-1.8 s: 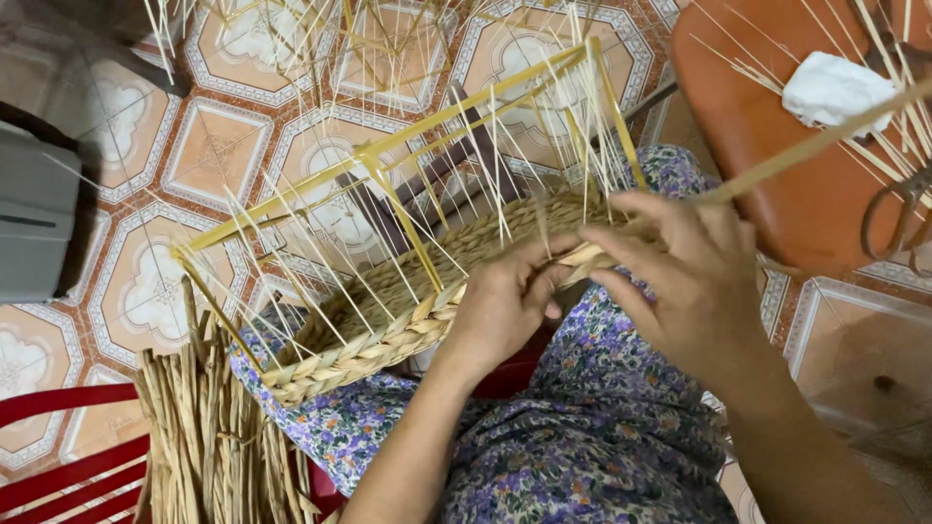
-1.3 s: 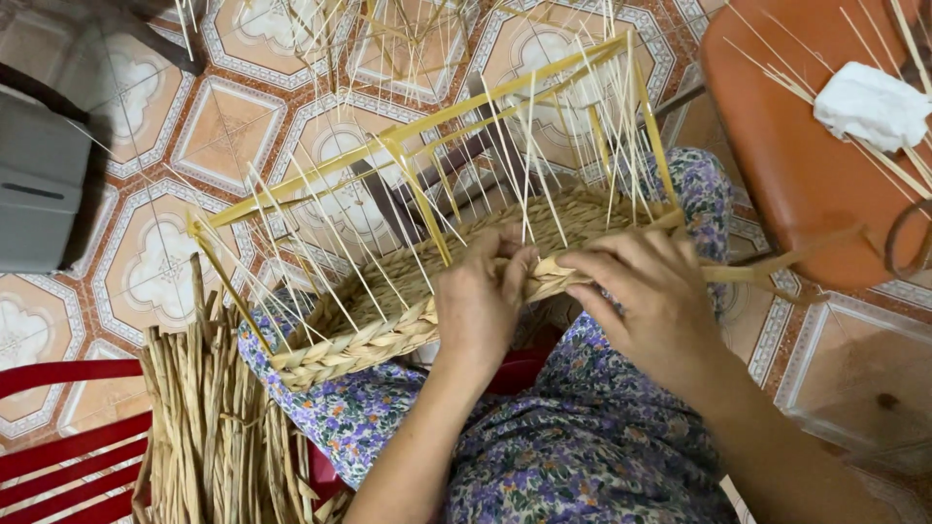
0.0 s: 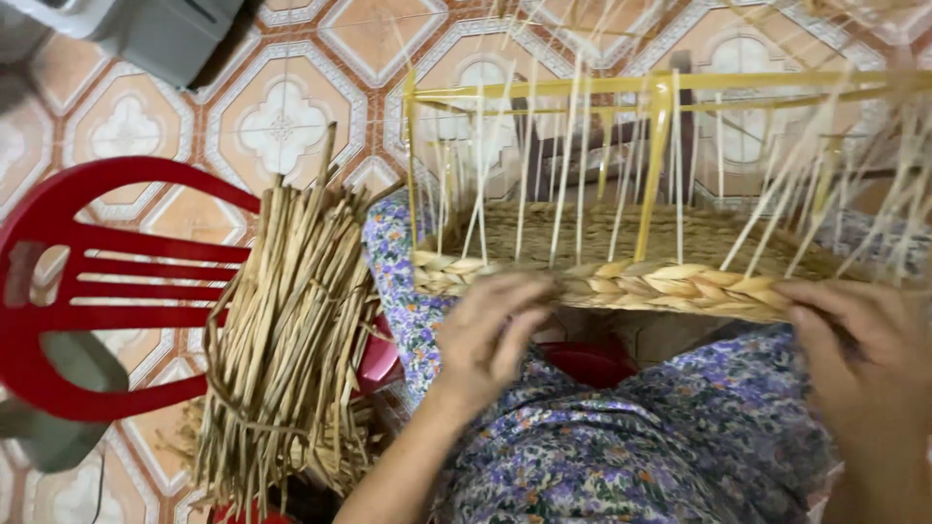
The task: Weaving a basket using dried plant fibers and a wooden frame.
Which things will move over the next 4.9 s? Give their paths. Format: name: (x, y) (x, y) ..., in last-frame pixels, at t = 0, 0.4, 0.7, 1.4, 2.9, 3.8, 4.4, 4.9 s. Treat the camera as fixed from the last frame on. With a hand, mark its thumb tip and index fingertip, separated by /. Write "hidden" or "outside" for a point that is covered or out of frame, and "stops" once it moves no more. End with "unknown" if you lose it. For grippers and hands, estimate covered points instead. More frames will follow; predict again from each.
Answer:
woven basket with yellow frame: (641, 211) (637, 196) (640, 199) (651, 197) (661, 194) (675, 202) (647, 203) (653, 194)
dried plant fiber strand: hidden hidden (273, 273) outside outside outside (835, 353) (834, 343)
left hand: (536, 307)/(535, 282) (303, 280)/(296, 278) (286, 274)/(284, 273) (674, 366)/(683, 334) (730, 310)/(722, 304) (769, 304)/(773, 293) (753, 254)/(750, 250) (744, 267)/(770, 235)
right hand: (795, 314)/(791, 295) (825, 302)/(804, 300) (823, 303)/(806, 300) outside (753, 288)/(763, 263) (819, 298)/(841, 286) (811, 293)/(785, 289) (862, 295)/(862, 272)

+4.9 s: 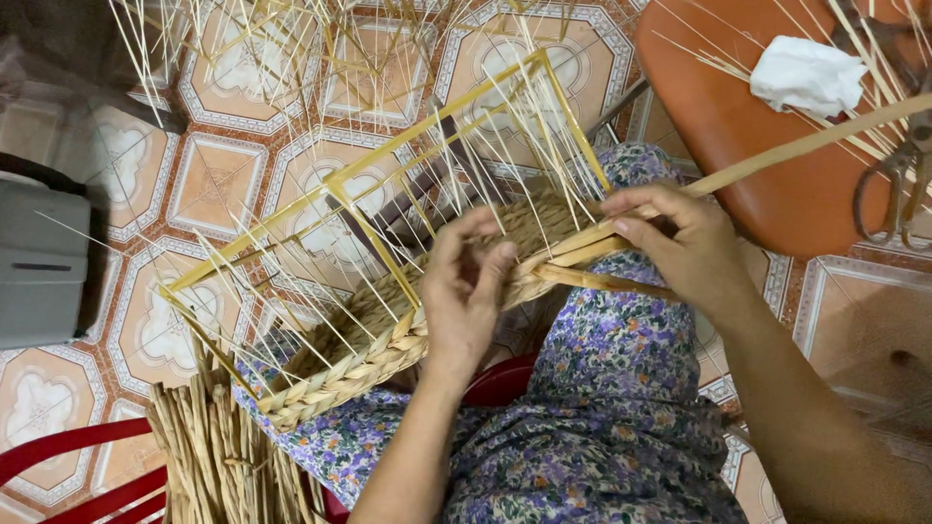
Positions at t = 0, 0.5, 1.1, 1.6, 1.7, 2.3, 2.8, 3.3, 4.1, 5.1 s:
left hand: (517, 261)/(520, 226) (541, 239)/(539, 234) (557, 256)/(550, 247) (549, 232)/(553, 226) (564, 238)/(561, 241) (562, 235)/(568, 229) (565, 225)/(563, 223) (582, 238)/(576, 236) (584, 233)/(589, 229) (631, 233)/(621, 225)
right hand: (619, 228)/(608, 210) (610, 277)/(607, 254) (599, 224)/(580, 218) (604, 245)/(590, 253) (602, 235)/(586, 238) (650, 209)/(640, 197) (663, 294)/(644, 265) (622, 210)/(602, 215) (646, 201)/(637, 178) (672, 190)/(664, 182)

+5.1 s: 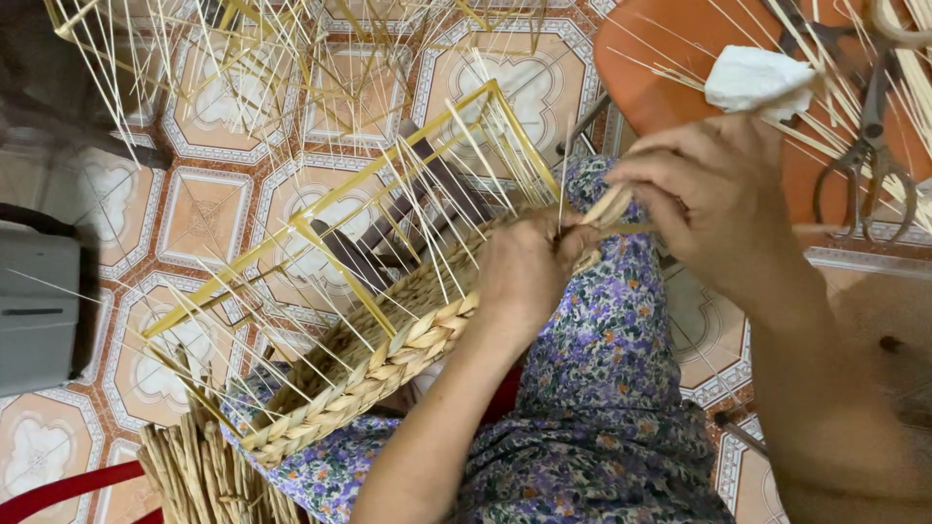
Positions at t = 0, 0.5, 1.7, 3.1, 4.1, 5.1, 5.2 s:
woven basket with yellow frame: (379, 284) (377, 289) (379, 286) (344, 253) (372, 370) (344, 411) (358, 385)
left hand: (596, 241)/(587, 233) (576, 233)/(555, 229) (543, 241)/(560, 228) (323, 120)/(296, 104) outside outside/(302, 519) outside
right hand: (628, 198)/(620, 191) (548, 198)/(546, 185) (659, 169)/(647, 168) (569, 168)/(565, 141) (580, 354)/(536, 271) outside/(300, 508) (371, 495)/(307, 463)

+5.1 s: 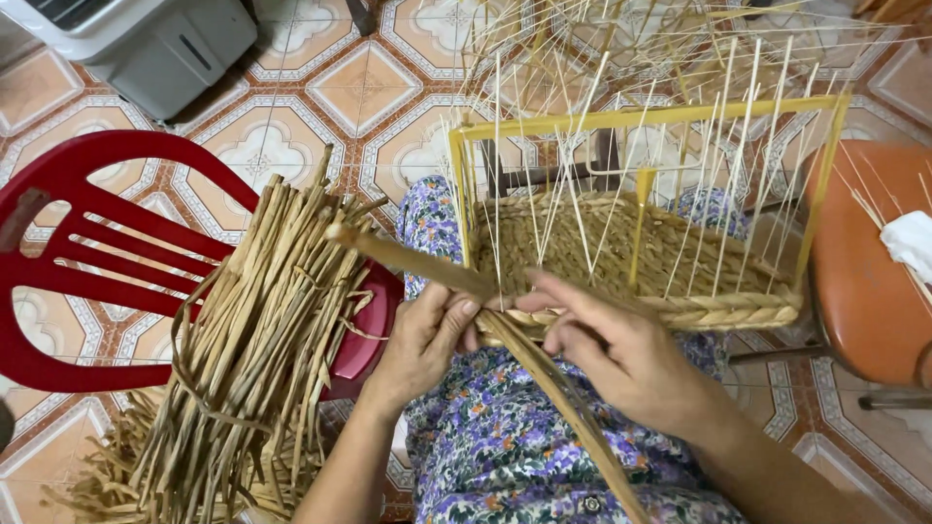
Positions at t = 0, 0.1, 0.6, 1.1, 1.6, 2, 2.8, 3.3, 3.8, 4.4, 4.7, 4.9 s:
left hand: (471, 302)/(482, 297) (465, 300)/(475, 300) (493, 294)/(495, 297) (483, 279)/(488, 274) (511, 303)/(508, 306) (491, 281)/(494, 271) (492, 292)/(488, 280) (518, 305)/(523, 297) (521, 308)/(523, 310) (538, 301)/(543, 301) (542, 287)/(552, 277) (505, 282)/(503, 264)
right hand: (566, 327)/(541, 273) (547, 317)/(519, 262) (578, 302)/(563, 265) (551, 393)/(536, 327) (593, 319)/(568, 288) (543, 334)/(517, 329) (620, 316)/(606, 295) (626, 380)/(607, 341) (584, 305)/(564, 252) (627, 298)/(612, 281) (648, 320)/(634, 307) (671, 330)/(657, 304)

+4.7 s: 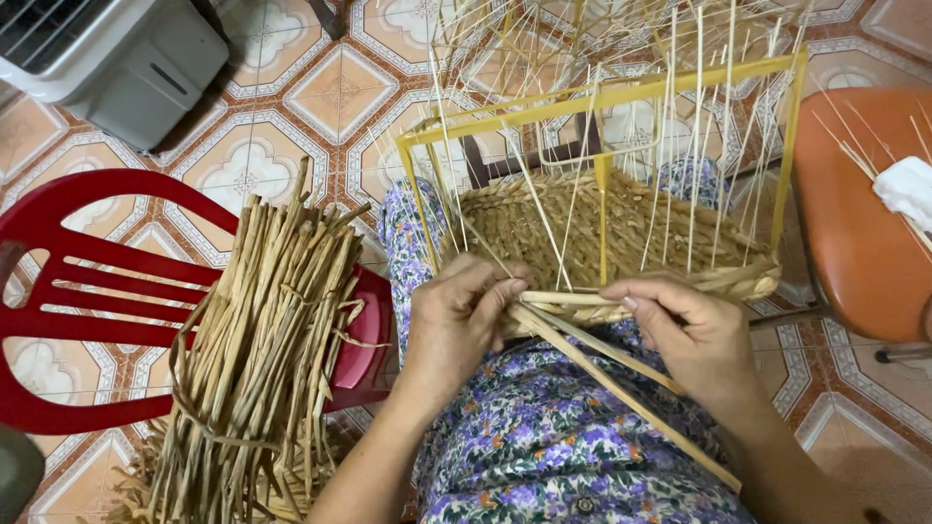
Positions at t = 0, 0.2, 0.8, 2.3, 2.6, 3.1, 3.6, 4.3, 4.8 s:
woven basket with yellow frame: (600, 215) (596, 218) (599, 222) (621, 211) (619, 215) (609, 209) stops
dried plant fiber strand: hidden hidden hidden hidden (260, 320) (146, 268) (619, 321) (635, 291) (719, 308)
left hand: (516, 285)/(526, 273) (476, 284)/(473, 266) (537, 324)/(544, 291) (289, 331)/(280, 328) (272, 324)/(268, 329) (169, 321)/(191, 318) (518, 395)/(526, 374) (532, 304)/(522, 295) (524, 339)/(516, 335)
right hand: (632, 304)/(617, 293) (656, 313)/(639, 287) (659, 349)/(642, 324) (744, 326)/(721, 304) (725, 326)/(703, 306) (718, 313)/(697, 299) (668, 314)/(648, 299) (694, 324)/(673, 305) (557, 321)/(552, 289)

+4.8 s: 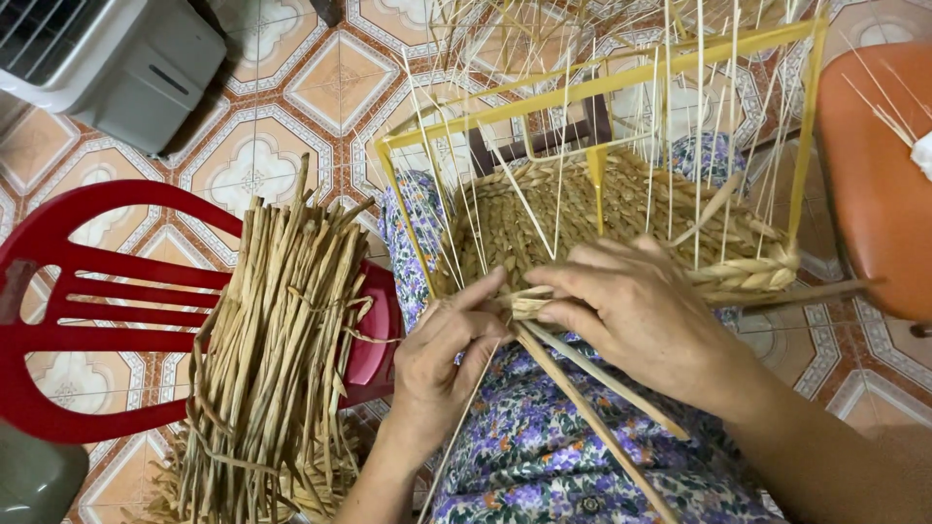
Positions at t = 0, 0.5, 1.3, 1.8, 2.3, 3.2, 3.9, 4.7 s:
left hand: (511, 338)/(503, 333) (502, 296)/(489, 296) (519, 309)/(520, 305) (538, 289)/(533, 299) (527, 294)/(530, 283) (561, 299)/(553, 303) (571, 293)/(577, 296) (566, 305)/(563, 251)
right hand: (546, 317)/(540, 283) (576, 326)/(551, 293) (584, 308)/(560, 285) (576, 327)/(558, 293) (623, 313)/(636, 292) (646, 339)/(617, 320) (638, 324)/(639, 264) (642, 379)/(647, 347)

